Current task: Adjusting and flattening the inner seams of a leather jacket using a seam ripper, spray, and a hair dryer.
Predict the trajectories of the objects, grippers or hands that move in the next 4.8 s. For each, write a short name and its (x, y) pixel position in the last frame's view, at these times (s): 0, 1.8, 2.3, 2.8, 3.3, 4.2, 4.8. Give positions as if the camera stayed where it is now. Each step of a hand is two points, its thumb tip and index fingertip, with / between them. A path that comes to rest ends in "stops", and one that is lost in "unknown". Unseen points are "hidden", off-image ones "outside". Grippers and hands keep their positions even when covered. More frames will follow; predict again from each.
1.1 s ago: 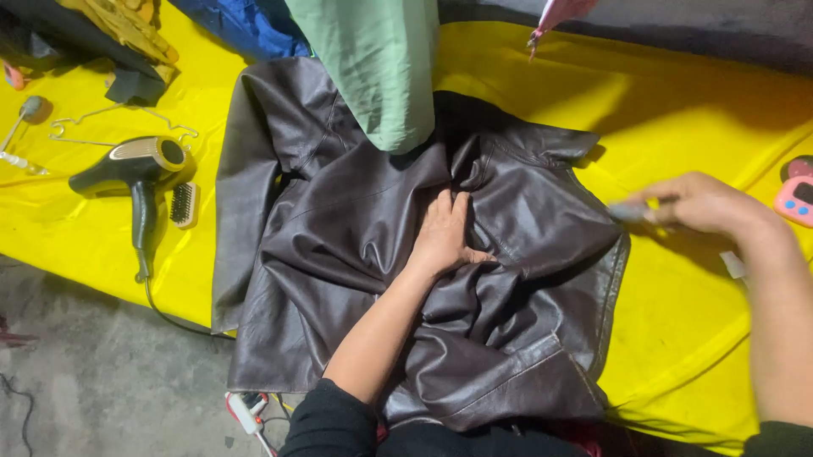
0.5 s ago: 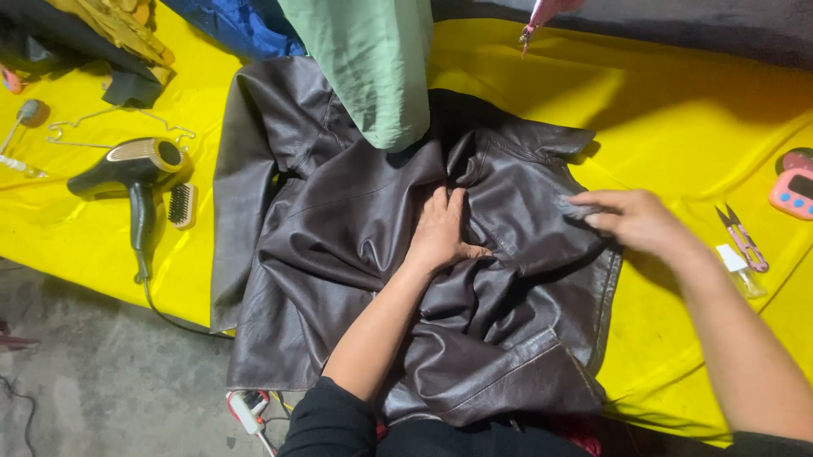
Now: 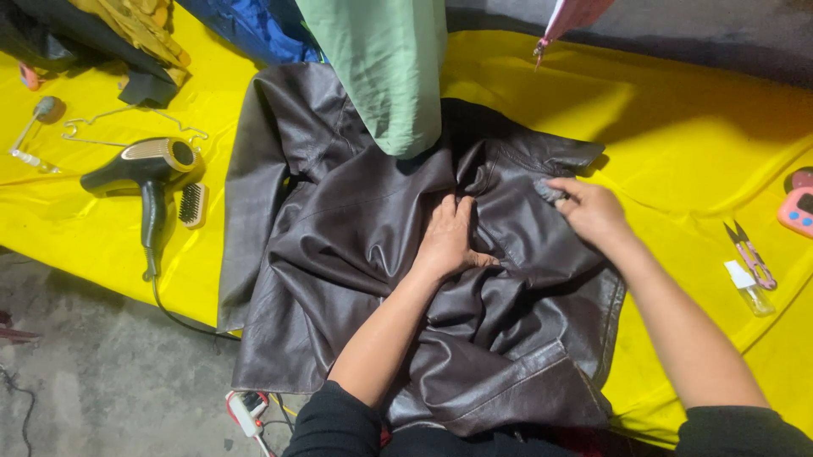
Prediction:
small gray cloth: (549, 190) (584, 208) (734, 222) outside outside hidden hidden
small clear spray bottle with white cap: (750, 288) (750, 288) (750, 288) (750, 288) (740, 281) (529, 189) (577, 165)
right hand: (556, 205)/(548, 181) (584, 220)/(575, 195) unknown

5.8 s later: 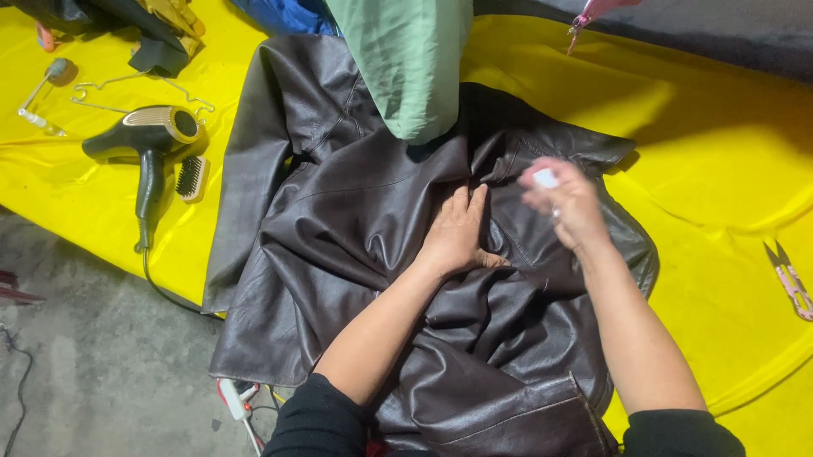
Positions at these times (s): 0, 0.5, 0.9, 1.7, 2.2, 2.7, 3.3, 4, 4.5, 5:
dark brown leather jacket: (422, 260) (421, 258) (422, 261) (408, 263) (399, 259) (397, 250) (395, 243) stops
small clear spray bottle with white cap: (547, 184) (562, 183) (563, 192) (713, 279) stops
pink thread snips: (790, 281) (790, 281) (790, 281) (780, 264) (645, 207) (502, 188) (492, 195) (509, 191) (517, 195) (513, 198)
left hand: (500, 270)/(480, 189) (504, 261)/(478, 182) (482, 219)/(464, 195) (473, 193)/(471, 192) (481, 200)/(481, 189) (481, 191)/(487, 190) (478, 188)/(485, 190) (480, 188)/(489, 190) (481, 189)/(489, 192) (483, 194)/(483, 194)
right hand: (534, 183)/(538, 158) (547, 188)/(561, 154) (542, 199)/(547, 172) (780, 272)/(793, 264) (641, 213)/(638, 180) (502, 192)/(503, 173) (492, 204)/(494, 183) (516, 189)/(506, 181) (502, 192)/(507, 193) (488, 206)/(500, 186)

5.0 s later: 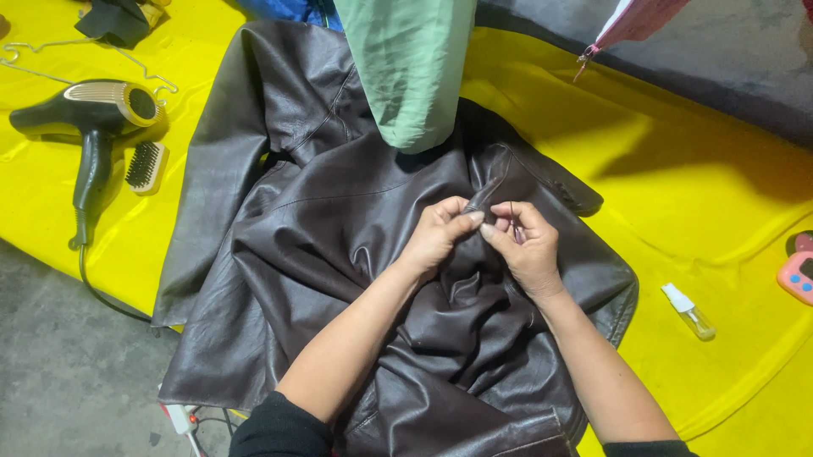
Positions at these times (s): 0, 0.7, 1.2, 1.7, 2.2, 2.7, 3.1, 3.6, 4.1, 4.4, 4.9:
pink thread snips: (516, 225) (506, 225) (500, 224) (514, 225) (512, 224) (529, 217) (531, 212) (529, 229) (554, 210) (528, 225) (543, 211)
left hand: (478, 214)/(477, 214) (473, 209)/(474, 204) (474, 210)/(475, 205) (477, 211)/(477, 205) (472, 202)/(478, 197) (495, 233)/(497, 224) (489, 225)/(491, 222) (478, 217)/(482, 218) (477, 214)/(482, 214) (480, 208)/(485, 210) (483, 234)/(486, 221)
right hand: (483, 227)/(497, 207) (490, 228)/(496, 205) (489, 228)/(492, 214) (488, 225)/(500, 212) (488, 226)/(502, 198) (498, 220)/(505, 219) (500, 215)/(504, 216) (499, 219)/(502, 214) (523, 205)/(523, 207) (499, 223)/(504, 207) (505, 218)/(513, 210)

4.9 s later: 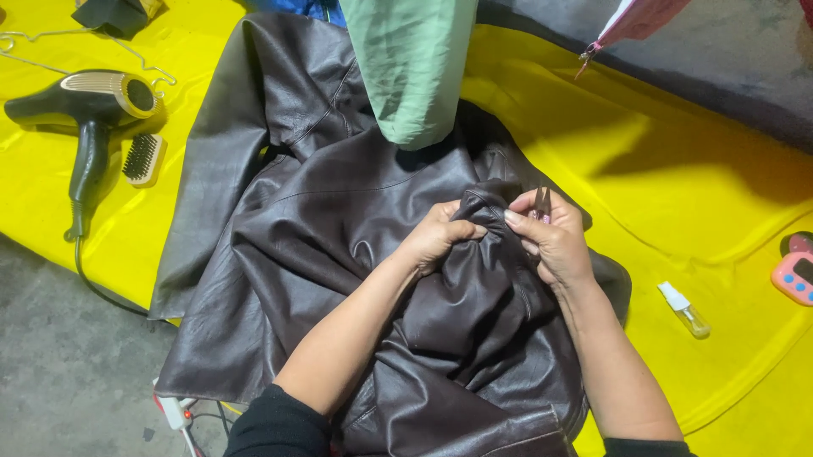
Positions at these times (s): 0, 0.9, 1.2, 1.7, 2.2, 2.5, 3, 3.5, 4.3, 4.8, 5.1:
pink thread snips: (542, 208) (541, 207) (520, 223) (518, 234) (500, 225) (503, 226) (537, 214) (534, 222) (530, 221) (509, 232) (507, 234)
left hand: (482, 230)/(486, 217) (499, 240)/(500, 232) (489, 234)/(495, 228) (482, 218)/(485, 212) (479, 216)/(485, 208) (482, 220)/(486, 211) (481, 221)/(484, 214) (481, 218)/(486, 213) (486, 224)/(487, 225) stops
right hand: (504, 215)/(513, 206) (505, 206)/(512, 199) (489, 229)/(500, 204) (503, 244)/(496, 213) (489, 234)/(493, 210) (493, 233)/(495, 211) (519, 214)/(515, 199) (502, 228)/(511, 201) (513, 230)/(517, 187) (501, 244)/(500, 220) (501, 245)/(501, 225)

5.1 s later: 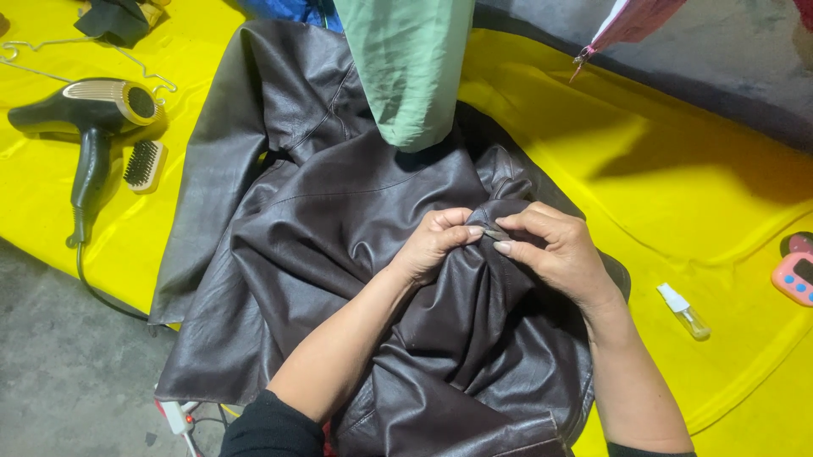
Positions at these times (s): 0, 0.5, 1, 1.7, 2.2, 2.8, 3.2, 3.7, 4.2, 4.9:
pink thread snips: (506, 235) (528, 232) (529, 226) (535, 245) (515, 243) (499, 237) (499, 235) (520, 233) (505, 232) (494, 225)
left hand: (483, 230)/(486, 228) (481, 231)/(484, 229) (478, 214)/(483, 225) (464, 200)/(469, 199) (477, 231)/(470, 202) (475, 227)/(461, 195) (473, 228)/(461, 196) (482, 236)/(477, 206) (472, 216)/(474, 208) (476, 225)/(479, 211)
right hand: (499, 246)/(499, 226) (492, 244)/(505, 224) (506, 236)/(508, 220) (516, 260)/(510, 252) (485, 261)/(500, 228) (495, 250)/(489, 223) (497, 248)/(493, 227) (486, 239)/(499, 221) (481, 245)/(485, 218) (487, 236)/(487, 213)

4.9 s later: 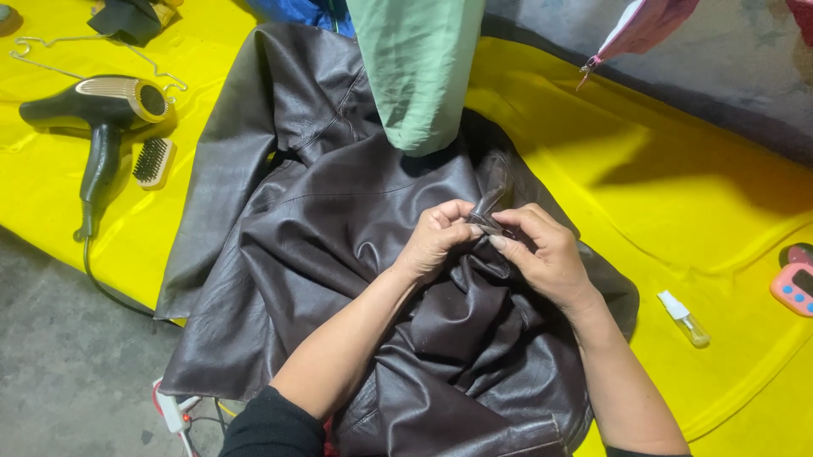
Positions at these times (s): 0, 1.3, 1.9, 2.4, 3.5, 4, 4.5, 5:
pink thread snips: (499, 228) (507, 242) (530, 223) (510, 227) (512, 239) (509, 244) (520, 240) (505, 229)
left hand: (481, 228)/(484, 214) (475, 216)/(475, 215) (481, 227)/(488, 222) (483, 234)/(486, 220) (476, 211)/(477, 221) (473, 213)/(475, 215) (476, 219)/(475, 218) (477, 222)/(476, 218)
right hand: (492, 239)/(492, 217) (479, 255)/(484, 213) (509, 210)/(510, 214) (493, 236)/(500, 208) (483, 248)/(493, 226) (481, 260)/(487, 235) (498, 255)/(495, 228) (489, 237)/(492, 216)

